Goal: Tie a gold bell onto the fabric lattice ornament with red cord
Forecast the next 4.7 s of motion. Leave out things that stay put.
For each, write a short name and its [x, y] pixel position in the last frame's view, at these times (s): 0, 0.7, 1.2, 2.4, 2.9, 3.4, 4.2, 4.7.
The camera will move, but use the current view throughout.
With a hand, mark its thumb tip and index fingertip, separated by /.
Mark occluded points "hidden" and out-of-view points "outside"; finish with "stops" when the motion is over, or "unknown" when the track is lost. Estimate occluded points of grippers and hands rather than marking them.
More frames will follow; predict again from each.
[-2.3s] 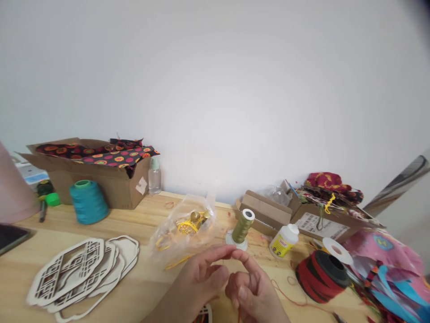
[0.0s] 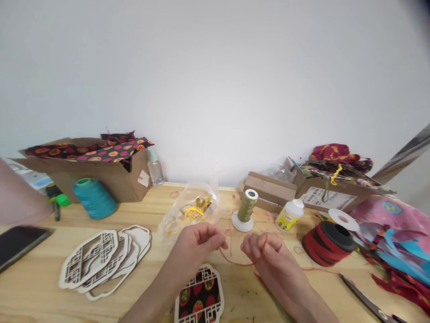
wooden lattice ornament with patterned fabric: [200, 298] [200, 298] [201, 302] [197, 284] [208, 284] stops
length of red cord: [239, 263] outside outside hidden hidden outside [200, 321] [203, 318]
left hand: [226, 233]/[225, 245] outside outside/[198, 312] [175, 300]/[197, 273] [186, 300]/[208, 278] [192, 306]/[208, 275] [194, 298]/[210, 273] [198, 302]/[207, 273]
right hand: [266, 246]/[260, 251] [255, 297]/[257, 302] outside unknown

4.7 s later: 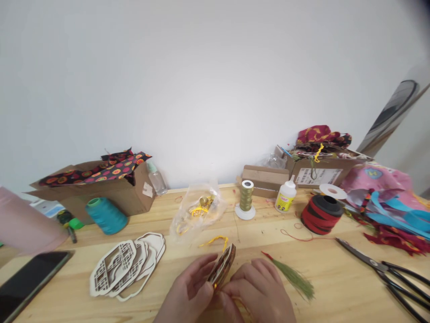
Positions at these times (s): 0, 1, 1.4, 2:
wooden lattice ornament with patterned fabric: [223, 266] [213, 264] [212, 261] [210, 269]
length of red cord: [220, 290] [274, 294] [275, 294] [228, 279]
left hand: [213, 277]/[219, 257] [211, 278]/[213, 260] [209, 281]/[215, 266] [190, 250]/[195, 255]
right hand: [230, 285]/[225, 297] [217, 284]/[214, 296] [217, 281]/[214, 293] [243, 286]/[236, 294]

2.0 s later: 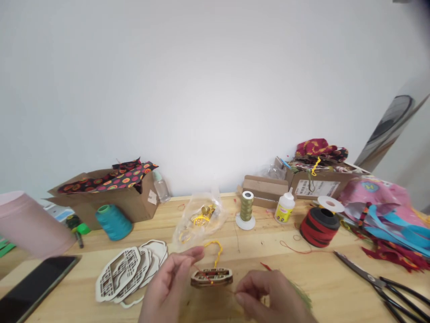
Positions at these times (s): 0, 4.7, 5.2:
length of red cord: [228, 288] [236, 171] [240, 174]
right hand: [243, 295]/[235, 303] [255, 166]/[243, 171] unknown

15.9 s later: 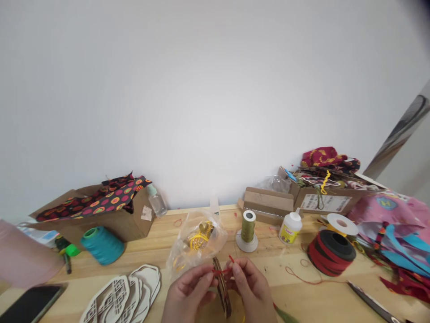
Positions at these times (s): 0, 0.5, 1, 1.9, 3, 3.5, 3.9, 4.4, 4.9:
left hand: [215, 272]/[212, 267] [217, 275]/[216, 267] [219, 276]/[217, 276] [216, 278]/[225, 278] [222, 282]/[225, 288] [222, 280]/[228, 284] [223, 282]/[226, 286] [222, 281]/[224, 287] [222, 278]/[225, 284]
right hand: [234, 263]/[229, 272] [234, 263]/[229, 272] [235, 262]/[229, 272] [232, 265]/[226, 274] [235, 252]/[231, 261] [233, 251]/[230, 261] [237, 250]/[233, 259] [238, 250]/[233, 257] [238, 249]/[236, 254]

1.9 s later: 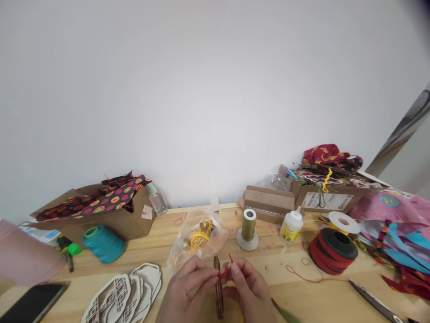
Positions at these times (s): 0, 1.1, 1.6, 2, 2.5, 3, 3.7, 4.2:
wooden lattice ornament with patterned fabric: [219, 289] [224, 294] [223, 294] [221, 295] [221, 295] [222, 296] [222, 298] [242, 317]
length of red cord: [225, 273] [228, 266] [226, 267] [225, 268] [223, 268] [224, 265] [224, 258] [235, 257]
left hand: [216, 277]/[225, 277] [223, 281]/[226, 287] [222, 279]/[229, 283] [223, 281]/[226, 285] [222, 281]/[225, 286] [222, 277]/[225, 284] [233, 289]/[228, 278] [242, 310]/[236, 269]
right hand: [232, 264]/[226, 273] [235, 251]/[231, 260] [233, 251]/[230, 260] [237, 249]/[233, 258] [238, 250]/[233, 256] [238, 249]/[236, 253] [226, 252]/[224, 262] [236, 226]/[234, 235]

